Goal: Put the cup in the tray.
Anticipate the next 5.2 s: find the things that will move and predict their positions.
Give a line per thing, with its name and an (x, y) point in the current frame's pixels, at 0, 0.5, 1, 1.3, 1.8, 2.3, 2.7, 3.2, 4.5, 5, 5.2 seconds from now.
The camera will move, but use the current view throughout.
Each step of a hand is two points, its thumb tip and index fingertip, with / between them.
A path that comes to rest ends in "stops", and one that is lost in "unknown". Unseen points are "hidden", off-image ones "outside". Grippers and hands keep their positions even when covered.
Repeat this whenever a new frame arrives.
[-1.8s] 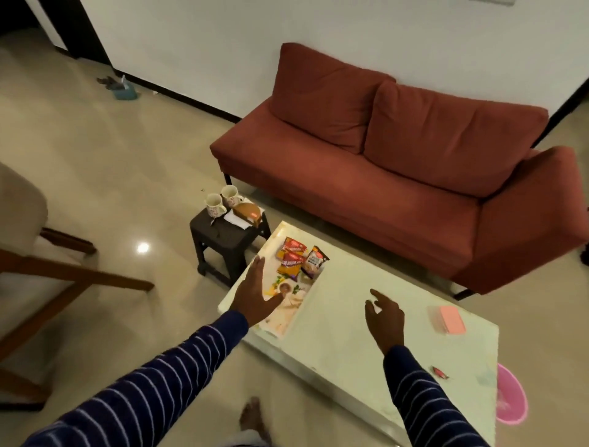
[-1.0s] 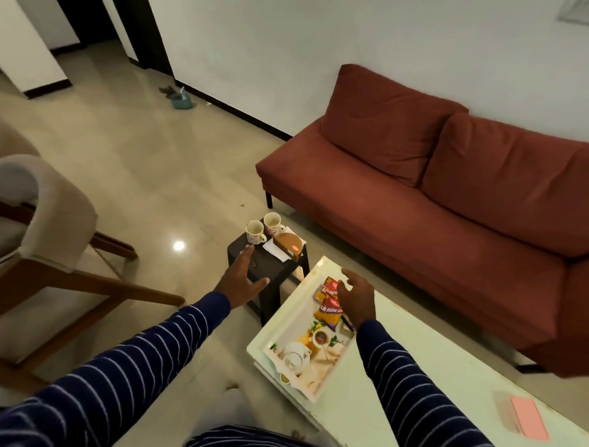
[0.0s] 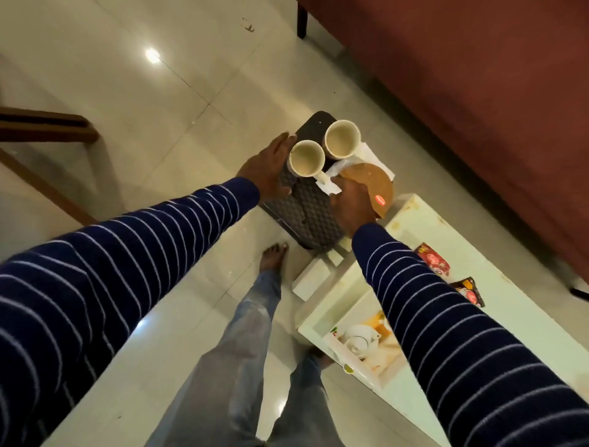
white patterned mug: (306, 159) (308, 161) (336, 236) (365, 322) (356, 345) (352, 345) stops
white patterned mug: (341, 140) (341, 140) (341, 140) (341, 140) (341, 140) (341, 140) (341, 140) (341, 140) (409, 236) (410, 354) (397, 367)
left hand: (290, 194)/(291, 138) (311, 181)/(307, 140) (344, 261)/(339, 221) (366, 343)/(367, 302) (360, 367)/(358, 329) (355, 365)/(355, 329) (347, 346)/(343, 306) (326, 191)/(317, 163) (410, 260)/(416, 216) (411, 385)/(423, 343) (397, 394)/(408, 356)
right hand: (332, 193)/(331, 180) (320, 176)/(319, 183) (355, 258)/(354, 263) (385, 337)/(388, 354) (371, 360)/(366, 363) (365, 358)/(360, 356) (385, 357)/(397, 341) (384, 225)/(386, 215) (432, 256)/(426, 254) (431, 380)/(423, 376) (414, 390)/(407, 390)

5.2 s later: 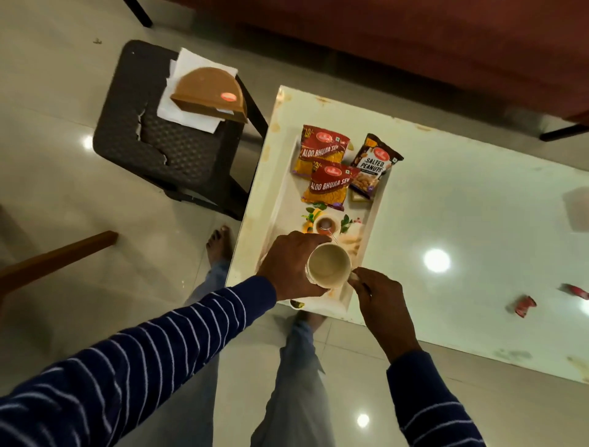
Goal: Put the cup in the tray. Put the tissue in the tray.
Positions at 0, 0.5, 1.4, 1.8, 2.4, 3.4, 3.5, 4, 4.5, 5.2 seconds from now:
white patterned mug: (328, 265) (334, 284) stops
brown tissue holder: (210, 93) (210, 93) (210, 93) (210, 93) (212, 98) (325, 199) (326, 215) (326, 231) stops
stack of white tissues: (191, 100) (191, 100) (191, 100) (191, 100) (191, 100) (191, 100) (191, 100) (191, 100) (191, 100) (204, 89)
left hand: (331, 292)/(328, 243) (335, 309)/(332, 267) (220, 140)/(203, 120) (180, 89)/(170, 84) (184, 99)/(165, 80) (300, 200)/(305, 170) (303, 217)/(309, 190) (306, 233)/(312, 210) (250, 171)/(245, 158) (185, 84)/(168, 79)
right hand: (353, 280)/(346, 284) (355, 296)/(349, 302) (305, 186)/(307, 183) (236, 90)/(238, 106) (212, 93)/(226, 97) (341, 220)/(355, 194) (346, 234)/(356, 208) (346, 244)/(353, 224) (316, 199)/(334, 168) (213, 91)/(236, 86)

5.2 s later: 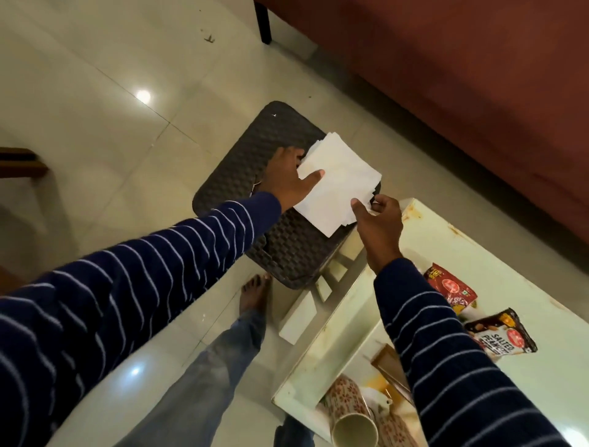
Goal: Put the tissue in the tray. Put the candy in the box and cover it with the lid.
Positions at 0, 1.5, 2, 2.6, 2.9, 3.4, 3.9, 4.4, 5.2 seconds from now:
white patterned mug: (351, 416) (351, 416) (351, 416) (351, 416) (351, 416) (351, 416) (351, 416) (349, 418) outside
white patterned mug: (396, 432) (396, 432) (396, 432) (396, 432) (396, 432) (396, 432) (396, 432) outside outside
brown tissue holder: (390, 369) (390, 369) (390, 369) (390, 369) (390, 369) (390, 369) (390, 369) (406, 378) (510, 439)
stack of white tissues: (336, 182) (424, 384) (424, 410) (411, 387) (412, 389) (410, 380) (410, 380) (415, 383) outside
white printed serving tray: (391, 369) (391, 369) (391, 369) (391, 369) (391, 369) (391, 369) (391, 369) (408, 367) (517, 430)
left hand: (321, 175)/(300, 155) (417, 356)/(414, 369) (422, 402)/(414, 394) (407, 374)/(397, 361) (404, 369)/(403, 364) (361, 364)/(356, 361) outside/(327, 446) outside/(349, 445) outside
right hand: (353, 199)/(375, 196) (460, 406)/(449, 384) (455, 431)/(463, 421) (445, 402)/(456, 408) (456, 414)/(452, 403) outside/(497, 435) (583, 366)/(564, 351) (482, 293)/(474, 302) outside

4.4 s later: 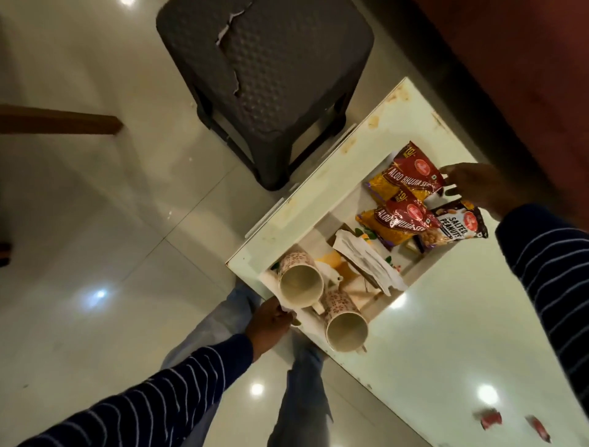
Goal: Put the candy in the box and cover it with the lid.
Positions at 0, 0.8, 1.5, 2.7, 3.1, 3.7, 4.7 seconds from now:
white patterned mug: (300, 280) (392, 351) (428, 369) stops
white patterned mug: (345, 323) (436, 393) (469, 404) (477, 407) stops
brown tissue holder: (361, 265) (444, 324) (469, 340) (464, 337) stops
stack of white tissues: (369, 261) (458, 326) (485, 343) stops
white printed serving tray: (365, 251) (452, 314) (474, 330) (472, 320) stops
left hand: (296, 318)/(296, 309) (389, 388)/(382, 379) (417, 394)/(410, 389) outside outside (585, 435)/(588, 391) outside
right hand: (452, 176)/(442, 185) (537, 247)/(529, 263) (554, 279)/(537, 273) outside outside outside outside

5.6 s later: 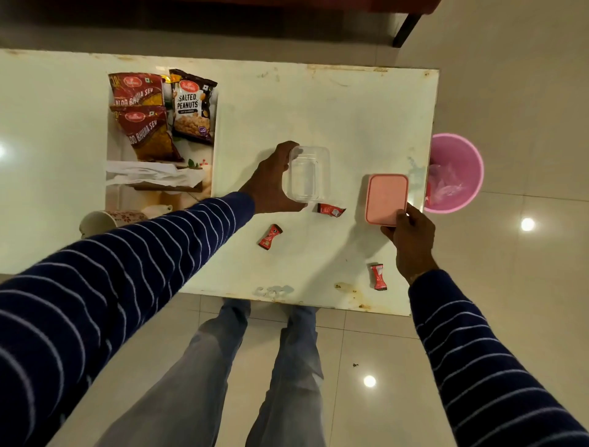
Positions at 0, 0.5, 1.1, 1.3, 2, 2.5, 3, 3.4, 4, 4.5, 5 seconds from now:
pink lid: (387, 199) (383, 198) (383, 198) (383, 198) (383, 198) (383, 198) (383, 198) (383, 198) (326, 191) (304, 185) (299, 187)
clear plastic box: (306, 174) (293, 182) (289, 184) (286, 185) (285, 182) (285, 182) (285, 182) (285, 182) (288, 185) (278, 184) (276, 188)
red wrapped candy: (330, 210) (330, 210) (331, 210) (302, 186) (291, 196) (291, 196) (291, 196) (291, 196) (291, 196) hidden hidden
red wrapped candy: (270, 236) (270, 236) (270, 236) (270, 236) (275, 239) (284, 197) (286, 183) (286, 183) (286, 183) hidden hidden
red wrapped candy: (378, 277) (378, 277) (378, 276) (378, 276) (378, 275) (341, 212) (297, 178) (297, 178) (297, 178) hidden hidden
left hand: (308, 208)/(300, 152) (298, 215)/(287, 157) (292, 216)/(285, 159) (294, 217)/(286, 160) (281, 253)/(275, 229) (295, 208)/(283, 191) (301, 209)/(273, 172) (291, 220)/(276, 152) (295, 216)/(285, 160) (296, 215)/(285, 162) (294, 220)/(290, 161)
right hand: (401, 214)/(398, 202) (370, 214)/(378, 200) (333, 211)/(328, 199) (299, 187)/(297, 174) (372, 282)/(376, 263) (334, 213)/(336, 195) (318, 185)/(325, 173) (367, 218)/(406, 210) (321, 198)/(328, 200) (292, 212)/(290, 191) (298, 216)/(287, 198)

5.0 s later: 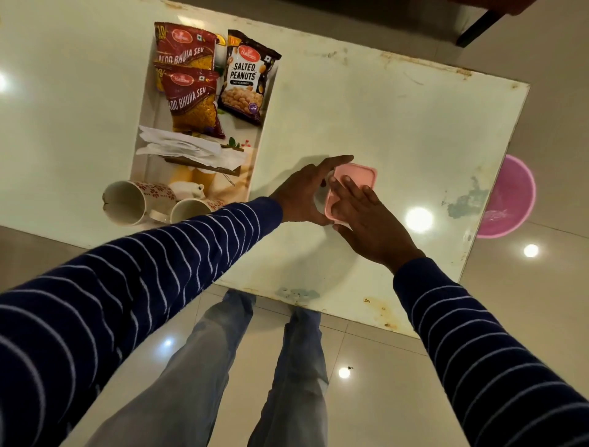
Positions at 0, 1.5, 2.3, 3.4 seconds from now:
pink lid: (352, 192) (366, 179) (335, 183) (303, 191)
clear plastic box: (335, 192) (358, 185) (328, 189) (294, 194)
left hand: (339, 226)/(346, 160) (352, 135)/(371, 136) (308, 147)/(326, 149) (281, 173)/(286, 171)
right hand: (343, 221)/(334, 200) (431, 140)/(401, 136) (366, 177)/(343, 177) (326, 186)/(320, 189)

